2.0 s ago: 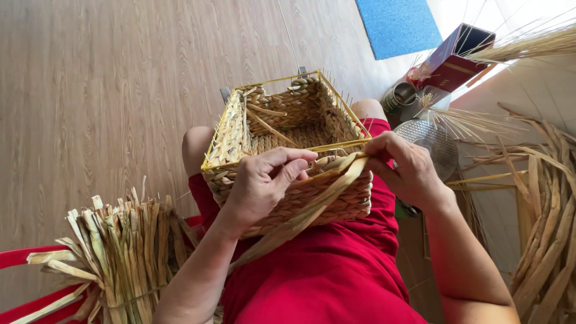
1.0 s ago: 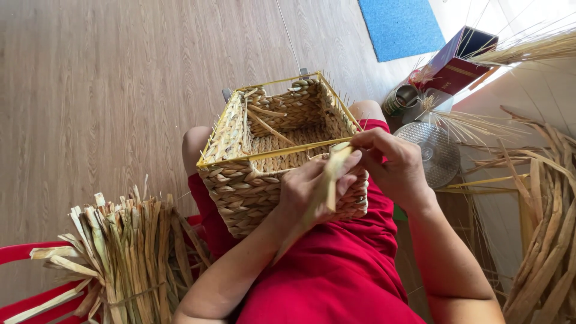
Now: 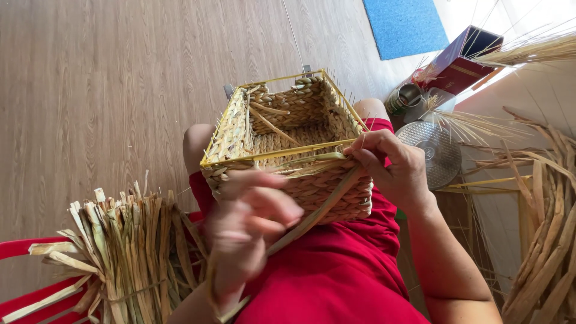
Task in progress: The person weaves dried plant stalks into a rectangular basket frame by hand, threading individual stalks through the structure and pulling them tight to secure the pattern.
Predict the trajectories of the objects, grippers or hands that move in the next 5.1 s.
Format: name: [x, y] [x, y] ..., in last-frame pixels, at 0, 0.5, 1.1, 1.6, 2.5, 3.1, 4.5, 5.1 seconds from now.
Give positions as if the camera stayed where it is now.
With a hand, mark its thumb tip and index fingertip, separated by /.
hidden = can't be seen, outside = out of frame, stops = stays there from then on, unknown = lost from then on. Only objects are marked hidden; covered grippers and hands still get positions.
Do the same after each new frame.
thin dried plant stalk: [212, 274] [201, 256] [175, 270] [175, 270] [175, 270] [175, 270] [175, 270] [285, 242]
thick dried plant stalk: [315, 216] [337, 173] [301, 153] [183, 107] [344, 229] [250, 187] [315, 186] [265, 256]
left hand: [297, 226]/[292, 183] [327, 179]/[329, 156] [335, 166]/[334, 168] [292, 151]/[293, 135] [340, 163]/[341, 151] [285, 174]/[289, 172] [324, 189]/[319, 180] [329, 165]/[328, 152]
right hand: [357, 150]/[359, 145] [354, 180]/[348, 151] [349, 162]/[349, 158] [353, 157]/[354, 151] [358, 148]/[357, 141] [344, 151]/[347, 148] [336, 158]/[337, 150] [372, 124]/[353, 115]

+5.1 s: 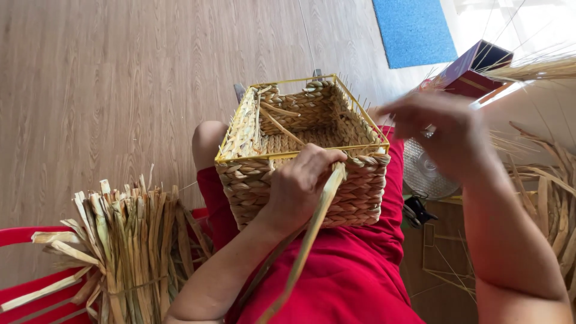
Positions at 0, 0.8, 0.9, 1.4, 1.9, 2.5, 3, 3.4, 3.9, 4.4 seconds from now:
thin dried plant stalk: [308, 243] [312, 226] [312, 226] [315, 229] [295, 230] stops
thick dried plant stalk: [275, 257] [341, 153] [342, 152] [339, 146] [358, 169] [345, 152] [321, 118] [323, 52] [309, 59] [294, 110]
left hand: [343, 169]/[343, 156] [339, 167]/[346, 153] [344, 167]/[347, 153] [344, 169]/[345, 153] [320, 176]/[324, 163] [327, 156]/[335, 142] [316, 150]/[355, 122] [320, 152]/[363, 123] [317, 160]/[312, 145] [311, 161]/[310, 138]
right hand: [388, 131]/[370, 120] [340, 138]/[321, 139] [342, 145]/[320, 146] [338, 148]/[320, 149] [304, 121]/[292, 120] [271, 93]/[281, 119] [301, 81]/[302, 86] [299, 65]/[301, 69] [306, 96]/[297, 77] [323, 165]/[318, 141]

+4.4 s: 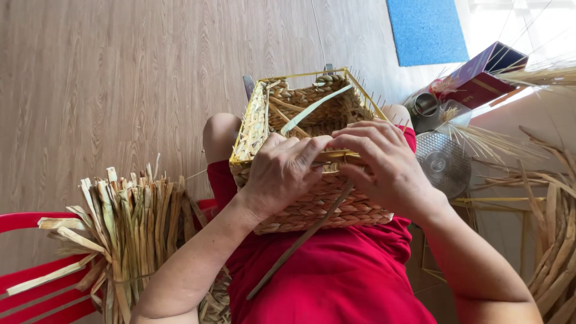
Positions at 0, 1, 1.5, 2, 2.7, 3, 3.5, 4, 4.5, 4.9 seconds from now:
woven rectangular basket: [315, 151] [314, 150] [314, 150] [313, 151] [310, 147] [314, 149] [319, 144] [319, 141] stops
thin dried plant stalk: [306, 236] [308, 234] [272, 281] [346, 181] [300, 205] [282, 215] [248, 233] [251, 205] [259, 184] [318, 139]
thick dried plant stalk: [311, 108] [283, 142] [355, 174] [355, 157] [351, 157] [386, 167] [384, 185] [440, 221] [432, 219] [436, 215]
left hand: [325, 161]/[326, 137] [336, 175]/[328, 166] [354, 191]/[346, 166] [355, 194]/[337, 166] [336, 159]/[329, 158] [330, 156]/[327, 157] [337, 189]/[334, 168] [337, 168]/[343, 165] [338, 179]/[341, 171] [343, 168]/[351, 150]
right hand: [338, 166]/[335, 141] [365, 152]/[346, 137] [363, 173]/[359, 156] [388, 152]/[390, 151] [393, 165]/[391, 163] [443, 178]/[436, 176] [429, 219]/[421, 205] unknown

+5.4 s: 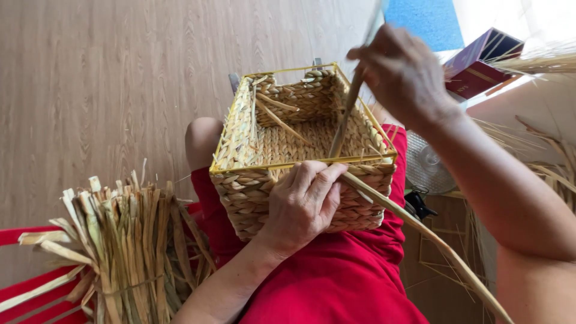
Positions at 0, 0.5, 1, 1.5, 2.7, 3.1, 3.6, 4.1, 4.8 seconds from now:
woven rectangular basket: [302, 151] [307, 151] [308, 150] [306, 153] [307, 160] [321, 158] [314, 157] stops
thin dried plant stalk: [355, 90] [349, 101] [334, 106] [325, 121] [419, 244] [427, 210] [406, 207] [397, 200] [381, 188]
thick dried plant stalk: [432, 238] [440, 245] [442, 251] [443, 259] [410, 246] [426, 267] [481, 213] [459, 169] [397, 174]
left hand: [335, 179]/[341, 163] [338, 186]/[347, 167] [337, 189]/[350, 170] [347, 182]/[361, 163] [340, 196]/[338, 179] [355, 199]/[373, 179] [353, 182]/[367, 170] [370, 181]/[374, 169] [374, 170]/[386, 159]
right hand: [352, 71]/[353, 62] [350, 94]/[341, 100] [339, 119]/[328, 101] [352, 152]/[334, 125] [563, 318]/outside [505, 231]/[497, 236] [434, 191]/[426, 181] [380, 199]/[385, 186] [390, 197]/[413, 178]

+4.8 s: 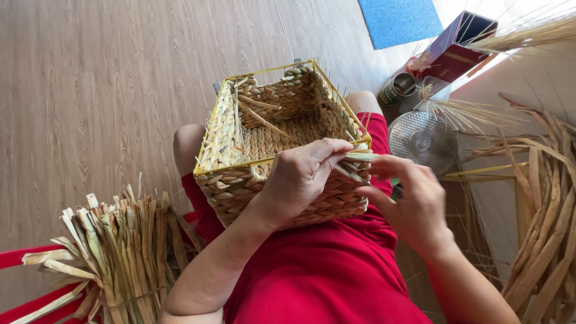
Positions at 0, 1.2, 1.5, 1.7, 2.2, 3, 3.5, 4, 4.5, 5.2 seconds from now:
thin dried plant stalk: [349, 173] [381, 135] [386, 217] [428, 138] [370, 182] [391, 176] [405, 172] [378, 169] [377, 176] [417, 135]
thick dried plant stalk: [364, 157] [360, 165] [362, 161] [363, 159] [365, 155] [450, 141] [405, 216] [404, 177] [395, 178] [440, 189]
left hand: [341, 156]/[349, 144] [348, 157]/[341, 154] [341, 153]/[340, 146] [353, 151]/[350, 147] [345, 156]/[348, 147] [357, 169]/[356, 159] [360, 203]/[354, 177] [354, 183]/[353, 171] [351, 188]/[351, 177] [341, 165]/[335, 134]
right hand: [363, 182]/[381, 160] [370, 172]/[367, 155] [353, 162]/[356, 151] [362, 174]/[366, 163] [382, 153]/[391, 149] [496, 139]/[495, 131] [450, 240]/[445, 223] [378, 154]/[373, 141] [367, 154]/[359, 149] [442, 128]/[440, 131]

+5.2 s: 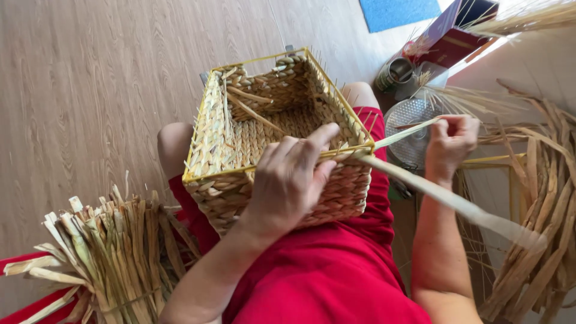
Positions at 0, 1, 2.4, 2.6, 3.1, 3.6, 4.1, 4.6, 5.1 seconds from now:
woven rectangular basket: [279, 144] [267, 150] [271, 130] [281, 131] [271, 129] [278, 132] [280, 133] [293, 134] [281, 125]
thin dried plant stalk: [414, 131] [371, 102] hidden hidden [242, 171] [236, 184] [216, 131] [242, 129] [228, 129]
thick dried plant stalk: [445, 198] [351, 91] [222, 138] [205, 128] [214, 122] [237, 125] [209, 115] [243, 144] [242, 143]
left hand: [339, 170]/[334, 139] [348, 139]/[348, 130] [184, 135]/[179, 128] [185, 134]/[181, 129] [192, 132]/[191, 122] [193, 128]/[194, 123] [204, 125]/[205, 125] [232, 102]/[227, 88] [344, 172]/[345, 147]
right hand: [439, 123]/[437, 127] [385, 124]/[378, 120] [233, 135]/[214, 121] [209, 124]/[202, 109] [228, 130]/[232, 113] [238, 167]/[222, 167] [214, 139]/[219, 133] [251, 132]/[264, 125] [258, 133]/[267, 128]

